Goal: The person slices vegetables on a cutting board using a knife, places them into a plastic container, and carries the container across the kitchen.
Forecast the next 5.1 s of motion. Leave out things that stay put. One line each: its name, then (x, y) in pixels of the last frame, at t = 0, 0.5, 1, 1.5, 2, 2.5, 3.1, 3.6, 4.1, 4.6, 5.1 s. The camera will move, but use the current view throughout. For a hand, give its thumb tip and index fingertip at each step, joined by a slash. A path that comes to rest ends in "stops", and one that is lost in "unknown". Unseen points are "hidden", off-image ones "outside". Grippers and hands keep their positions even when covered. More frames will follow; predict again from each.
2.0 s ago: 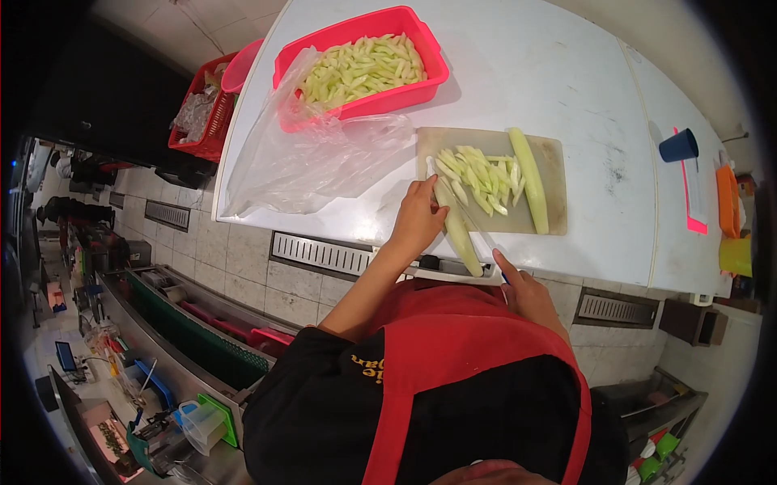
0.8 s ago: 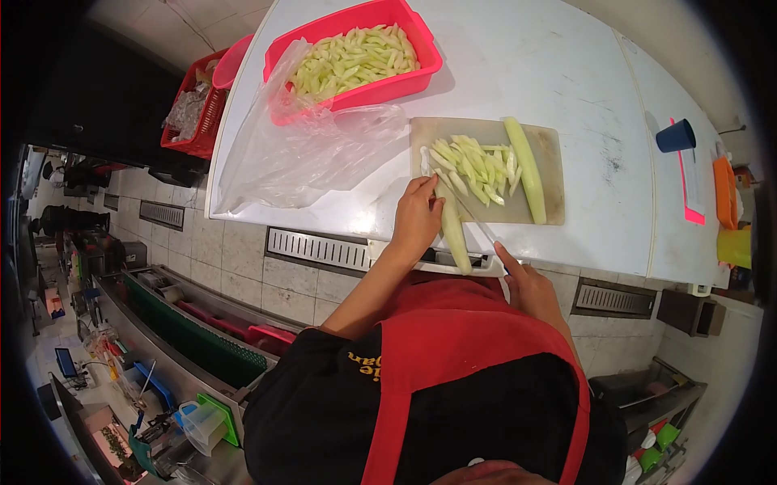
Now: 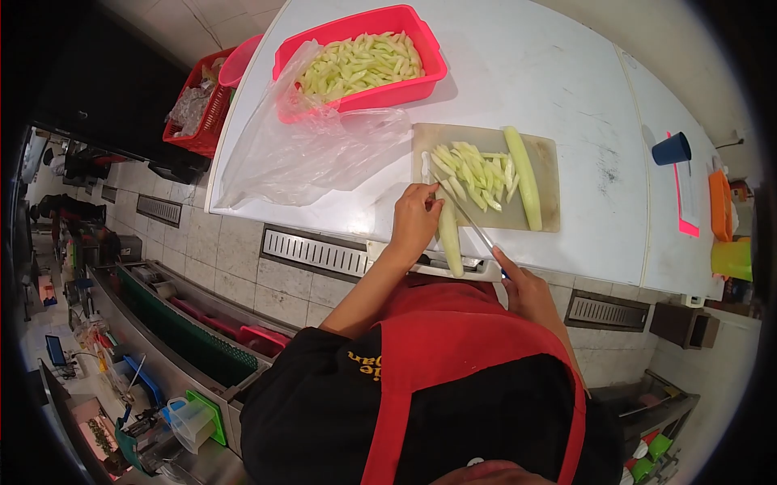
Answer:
blue-handled kitchen knife: (477, 230) (474, 222) (470, 221) (474, 223) (473, 217) (469, 219) (470, 221) (472, 225) (470, 218) stops
peeled cucumber half: (449, 234) (449, 232) (448, 234) (447, 230) (449, 225) (450, 227) (450, 225) (450, 223) (450, 220) (451, 225) (452, 217)
right hand: (504, 282)/(498, 247) (498, 275)/(494, 241) (493, 273)/(489, 239) (501, 278)/(497, 241) (495, 271)/(493, 235) (492, 270)/(489, 235) (496, 273)/(490, 238) (499, 275)/(493, 240) (495, 269)/(489, 235) (487, 267)/(482, 233) (495, 271)/(490, 235)

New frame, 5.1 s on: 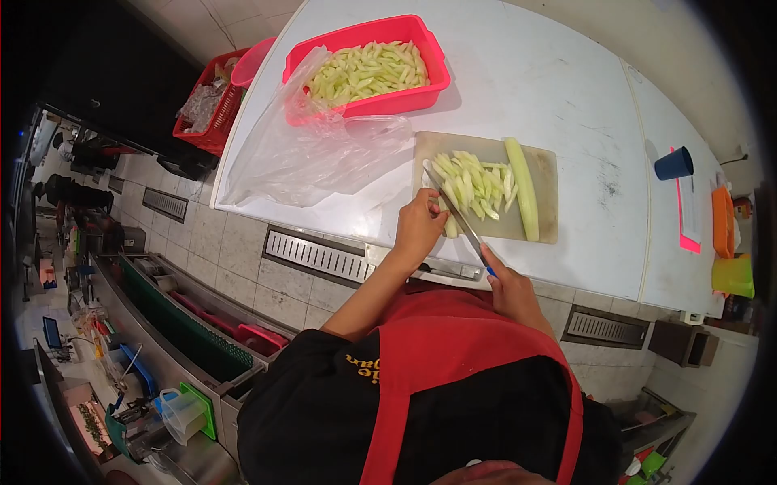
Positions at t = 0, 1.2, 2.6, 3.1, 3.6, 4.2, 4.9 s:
blue-handled kitchen knife: (465, 227) (462, 221) (445, 229) (476, 217) (492, 215) (525, 228) (571, 239)
pile of cucumber slices: (474, 184) (474, 184) (474, 184) (482, 184) (493, 177) stops
left hand: (447, 214)/(438, 196) (445, 218)/(433, 198) (398, 204)/(398, 190) (447, 168)/(453, 151) (461, 164)/(467, 153) (473, 150)/(480, 148) (507, 146)/(509, 143)
right hand: (489, 279)/(486, 243) (486, 270)/(479, 238) (476, 273)/(468, 240) (501, 259)/(494, 226) (516, 256)/(507, 228) (547, 275)/(540, 248) (576, 291)/(584, 260)

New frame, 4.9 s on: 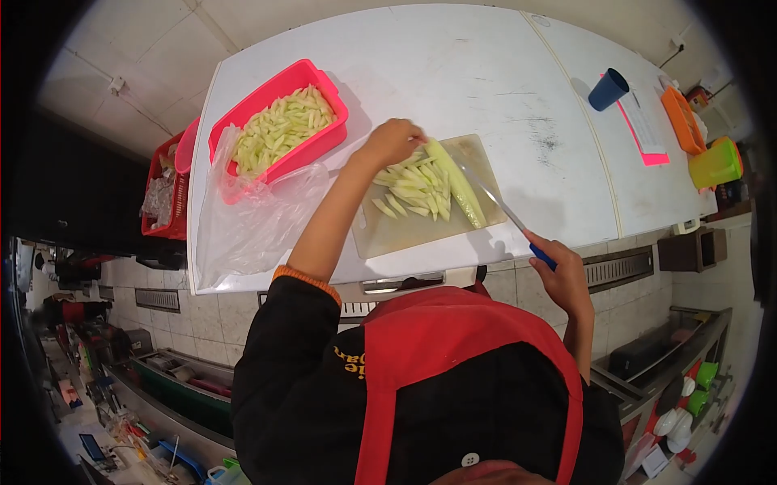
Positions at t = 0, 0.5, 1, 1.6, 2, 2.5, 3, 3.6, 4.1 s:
blue-handled kitchen knife: (509, 213) (545, 198) (518, 209) (413, 217) (408, 228) (412, 233) (404, 221) (399, 221) (406, 225)
peeled cucumber half: (459, 183) (459, 181) (392, 106) (386, 238) (393, 243) (399, 244) (399, 245) stops
left hand: (422, 149)/(424, 144) (459, 197)/(471, 188) (395, 104)/(383, 95) (374, 226)/(354, 206) (381, 230)/(363, 201) (384, 229)/(366, 200) (385, 229)/(369, 200) stops
right hand: (534, 260)/(528, 228) (559, 253)/(561, 221) (531, 257)/(529, 225) (450, 254)/(435, 225) (443, 270)/(426, 237) (447, 278)/(430, 245) (441, 261)/(425, 230) (438, 260)/(419, 230) (449, 264)/(426, 234)

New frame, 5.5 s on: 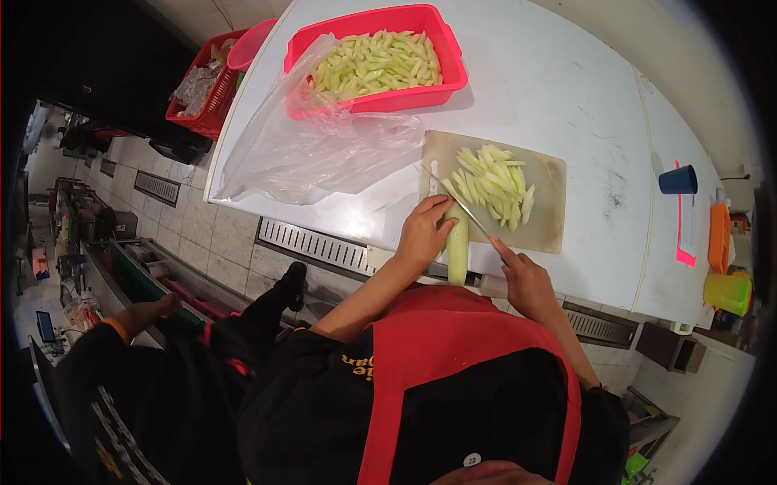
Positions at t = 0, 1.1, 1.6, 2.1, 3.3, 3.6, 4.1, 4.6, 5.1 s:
peeled cucumber half: (458, 244) (457, 252) (456, 251) (456, 249) (448, 227) stops
left hand: (454, 221)/(450, 199) (453, 230)/(451, 214) (453, 227)/(450, 213) (461, 252)/(456, 217) (449, 221)/(449, 192) stops
right hand: (505, 270)/(494, 237) (510, 281)/(499, 247) (508, 277)/(499, 242) (492, 264)/(487, 231) (492, 267)/(489, 230) (496, 268)/(494, 232) (487, 264)/(485, 229) (498, 272)/(492, 235) (495, 262)/(488, 227)

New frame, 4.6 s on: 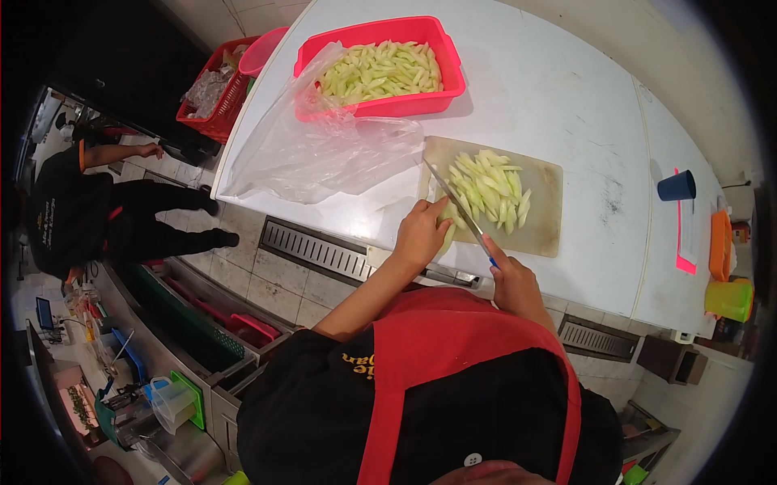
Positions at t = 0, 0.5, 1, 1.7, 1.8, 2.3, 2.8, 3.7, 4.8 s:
blue-handled kitchen knife: (466, 217) (463, 215) (474, 216) (477, 232) (477, 232) (472, 223) (468, 228) (460, 217) (463, 223)
left hand: (448, 222)/(446, 197) (450, 223)/(446, 199) (455, 214)/(446, 190) (437, 154)/(445, 132) (437, 154)/(444, 130) (448, 218)/(444, 200) (449, 221)/(446, 207) (449, 237)/(446, 206) (448, 234)/(448, 208)
right hand: (493, 272)/(487, 235) (491, 262)/(484, 228) (498, 271)/(496, 235) (500, 283)/(499, 248) (499, 282)/(497, 247) (498, 277)/(495, 242) (496, 285)/(490, 248) (486, 267)/(481, 233) (489, 277)/(483, 242)

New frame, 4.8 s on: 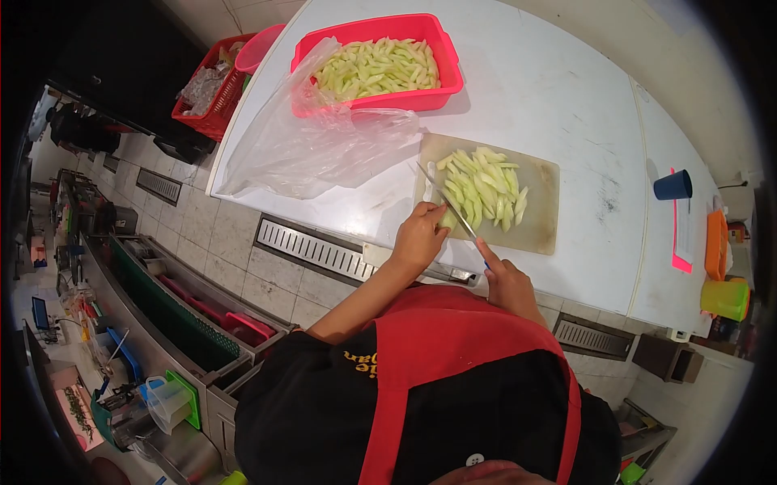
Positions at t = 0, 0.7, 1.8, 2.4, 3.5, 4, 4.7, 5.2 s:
blue-handled kitchen knife: (460, 219) (460, 221) (456, 217) (458, 221) (562, 241) (598, 223) stops
translucent cutting board: (487, 193) (487, 193) (487, 193) (487, 193) (487, 193) (490, 196) (486, 198) (486, 215)
pile of cucumber slices: (483, 187) (483, 187) (483, 187) (483, 187) (483, 187) (483, 187) (481, 192) (487, 210)
left hand: (445, 230)/(445, 205) (449, 225)/(443, 209) (446, 218)/(436, 204) (442, 215)/(431, 199) (442, 159)/(447, 150) (424, 189)/(415, 169) (427, 200)/(410, 187) (431, 213)/(424, 214)
right hand: (485, 274)/(480, 239) (485, 277)/(480, 240) (476, 263)/(474, 229) (477, 272)/(476, 235) (567, 278)/(571, 252) (561, 240)/(572, 226) (550, 241)/(555, 233) (559, 253)/(555, 248)

